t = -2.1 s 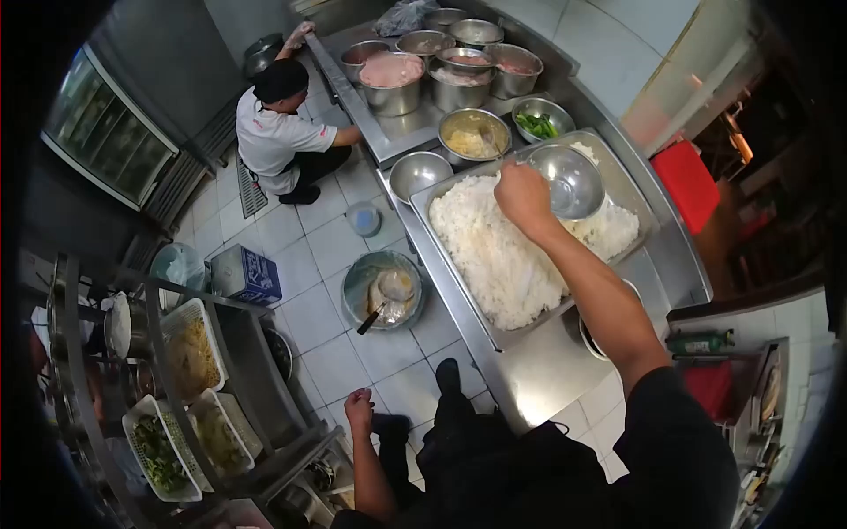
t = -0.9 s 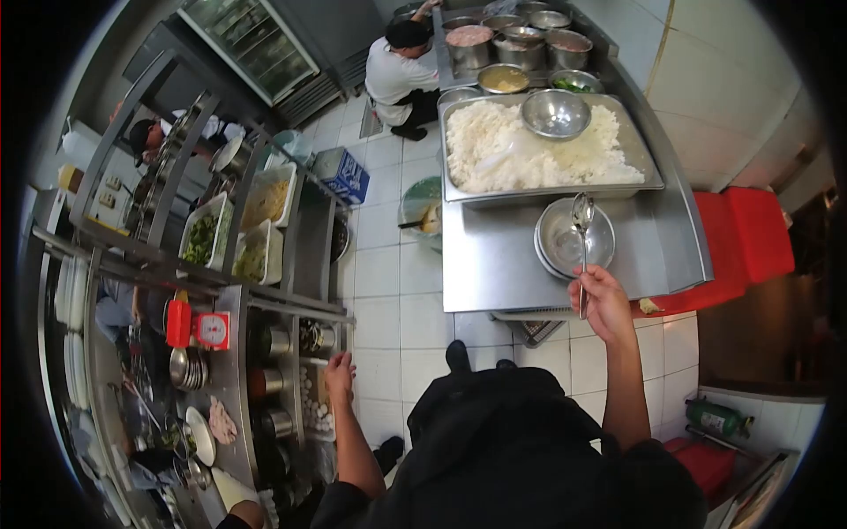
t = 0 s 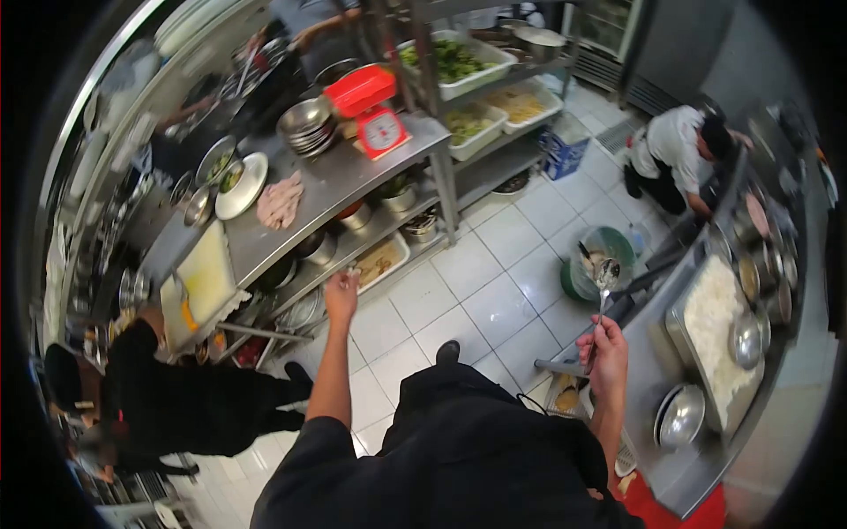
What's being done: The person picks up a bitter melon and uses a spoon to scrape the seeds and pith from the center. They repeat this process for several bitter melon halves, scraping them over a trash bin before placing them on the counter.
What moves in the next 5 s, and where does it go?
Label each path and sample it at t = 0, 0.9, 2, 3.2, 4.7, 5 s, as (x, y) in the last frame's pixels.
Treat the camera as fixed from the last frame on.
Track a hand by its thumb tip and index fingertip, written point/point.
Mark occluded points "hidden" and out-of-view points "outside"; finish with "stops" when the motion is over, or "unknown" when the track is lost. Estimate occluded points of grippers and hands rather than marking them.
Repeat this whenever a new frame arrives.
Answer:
metal spoon: (603, 294) (379, 197) (340, 225) (521, 289) (503, 400) (510, 452)
pale pink cloth: (279, 201) (289, 191) (312, 187) (322, 174) (321, 195) (321, 195)
left hand: (356, 275)/(348, 275) (275, 199)/(283, 193) (308, 195)/(300, 193) (331, 173)/(317, 166) (404, 402)/(399, 384) (408, 425)/(406, 409)
right hand: (601, 323)/(593, 317) (384, 212)/(381, 212) (347, 241)/(343, 246) (525, 316)/(521, 308) (502, 421)/(505, 416) (504, 469)/(504, 467)

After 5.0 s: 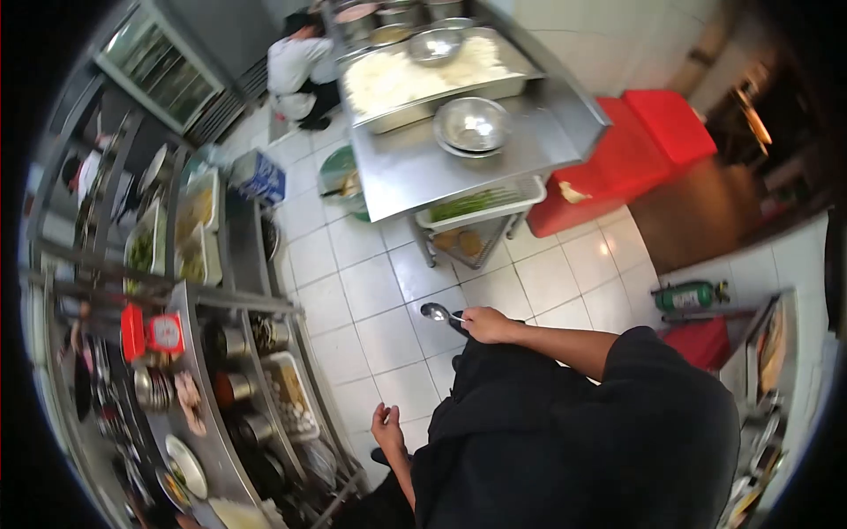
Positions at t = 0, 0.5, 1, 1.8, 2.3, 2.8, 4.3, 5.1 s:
metal spoon: (446, 315) (603, 294) (657, 400) (553, 510) outside outside outside outside
left hand: (395, 407)/(383, 403) (451, 340)/(436, 331) (567, 273)/(561, 262) (672, 409)/(676, 399) (624, 401)/(622, 393) (653, 461)/(655, 455) outside outside
right hand: (464, 325)/(466, 324) (608, 307)/(603, 311) (655, 409)/(649, 412) (549, 508)/(546, 503) outside outside outside outside

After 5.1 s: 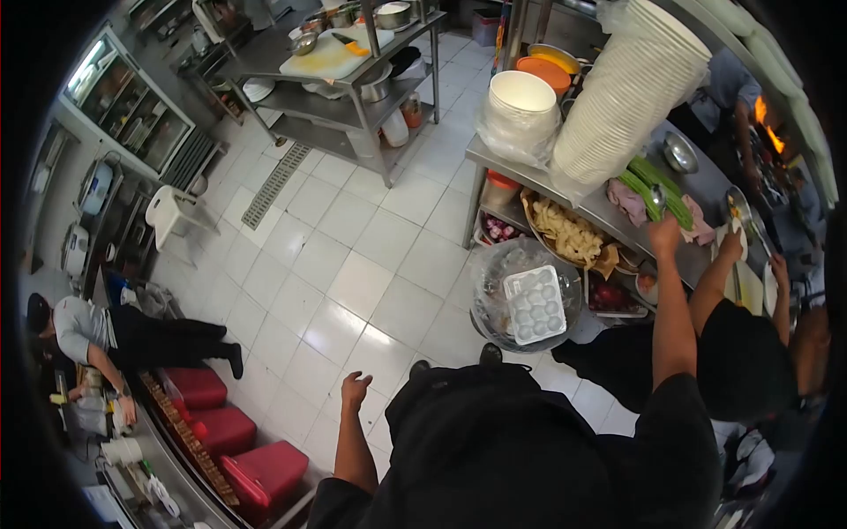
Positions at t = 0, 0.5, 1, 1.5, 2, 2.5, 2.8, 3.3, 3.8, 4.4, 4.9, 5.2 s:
metal spoon: (660, 205) (662, 180) hidden hidden hidden hidden hidden (476, 268) (492, 218) (478, 197) (499, 195) (517, 205)
gray lined trash bin: (525, 295) (525, 295) (528, 299) (525, 298) (499, 293) (472, 277) (453, 265) (443, 242) stops
bitter melon half: hidden hidden hidden (686, 184) (684, 174) (725, 189) (656, 222) (461, 231) (446, 209) (443, 208) (448, 211) (449, 220)
left hand: (370, 378)/(359, 374) (399, 393)/(386, 389) (497, 323)/(477, 324) (481, 315)/(469, 316) (448, 299)/(439, 299) (416, 270)/(409, 272) (402, 253)/(391, 253) (397, 251)/(424, 244) (425, 230)/(425, 221) (426, 217)/(441, 205) (433, 229)/(450, 208) (438, 239)/(448, 212)
right hand: (657, 221)/(662, 214) (666, 196)/(667, 183) (665, 198)/(667, 182) (684, 172)/(696, 171) (680, 168)/(692, 168) (728, 195)/(735, 191) (664, 209)/(668, 205) (472, 217)/(475, 224) (484, 199)/(480, 214) (479, 199)/(480, 201) (483, 190)/(482, 188) (474, 204)/(475, 205)

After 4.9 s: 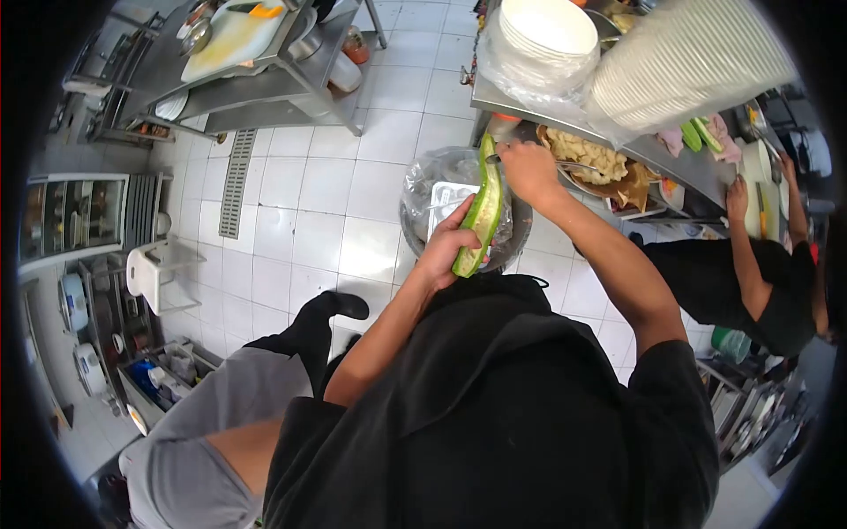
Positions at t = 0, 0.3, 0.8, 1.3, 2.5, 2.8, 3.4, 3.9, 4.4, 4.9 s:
metal spoon: (532, 160) (556, 168) (560, 197) (557, 204) (550, 223) (555, 225) hidden hidden (545, 257) (538, 249)
bitter melon half: (483, 209) (483, 215) (481, 209) (477, 197) (486, 211) (486, 209) (472, 216) (500, 226) (486, 204) (434, 180)
left hand: (476, 245)/(479, 198) (481, 248)/(476, 199) (480, 240)/(473, 195) (471, 229)/(469, 191) (476, 247)/(474, 213) (474, 242)/(474, 208) (444, 225)/(447, 221) (461, 235)/(471, 229) (463, 234)/(468, 215) (425, 212)/(419, 188)
right hand: (510, 158)/(507, 153) (502, 176)/(502, 175) (493, 207)/(490, 204) (487, 205)/(492, 203) (496, 231)/(498, 227) (491, 231)/(497, 228) (462, 254)/(471, 243) (457, 281)/(469, 269) (455, 271)/(473, 257) (441, 263)/(468, 244)

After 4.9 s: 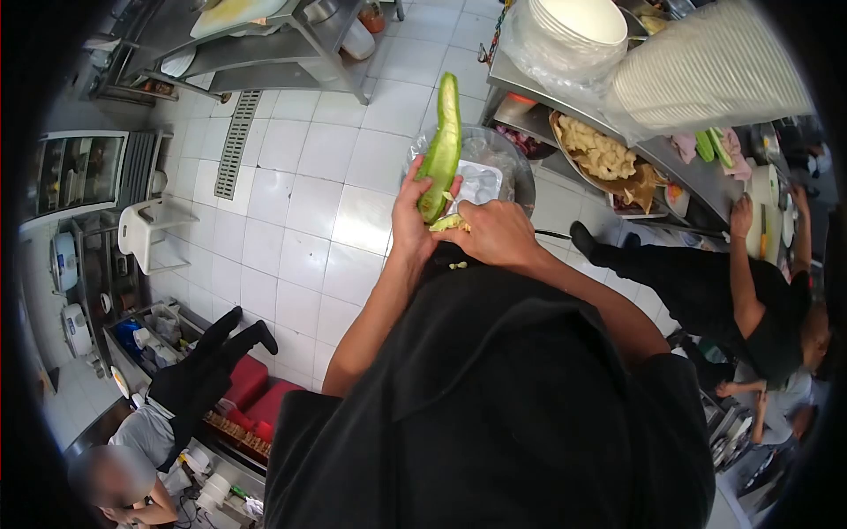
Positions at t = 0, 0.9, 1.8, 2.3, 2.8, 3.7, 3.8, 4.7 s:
metal spoon: (543, 233) (507, 183) (527, 178) (545, 174) (543, 152) (473, 144) (463, 156) (516, 181)
bitter melon half: (442, 151) (429, 148) (465, 173) (454, 167) (460, 160) (439, 156) (431, 159) (462, 176)
left hand: (430, 182)/(425, 157) (409, 187)/(408, 156) (455, 234)/(463, 176) (451, 227)/(451, 170) (452, 217)/(447, 167) (402, 196)/(414, 168) (394, 195)/(406, 171) (416, 189)/(441, 186)
right hand: (441, 236)/(471, 220) (507, 187)/(511, 180) (493, 160)/(492, 156) (477, 186)/(475, 182) (478, 176)/(478, 175) (445, 148)/(449, 152) (435, 153)/(439, 154) (447, 222)/(447, 215)

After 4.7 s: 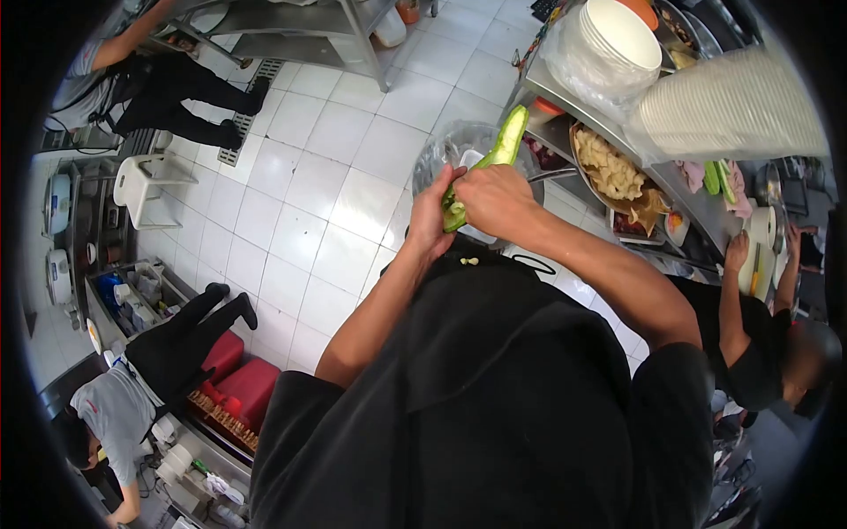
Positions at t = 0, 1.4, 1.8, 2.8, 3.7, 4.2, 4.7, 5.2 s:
metal spoon: (545, 176) (575, 173) (562, 289) (562, 499) (596, 525) (616, 518) (648, 508) (665, 502)
bitter melon half: (492, 164) (534, 148) (549, 308) (595, 456) (608, 522) (622, 520) (655, 504) (671, 498)
left hand: (448, 168)/(469, 171) (523, 176)/(511, 131) (536, 291)/(530, 278) (593, 454)/(593, 452) (599, 524)/(600, 522) (616, 521)/(618, 520) (647, 508)/(651, 505) (666, 500)/(667, 499)
right hand: (474, 204)/(473, 198) (562, 189)/(563, 181) (562, 306)/(558, 292) (558, 501)/(556, 498) (594, 528)/(593, 527) (612, 526)/(613, 523) (627, 504)/(626, 505) (661, 501)/(663, 496)

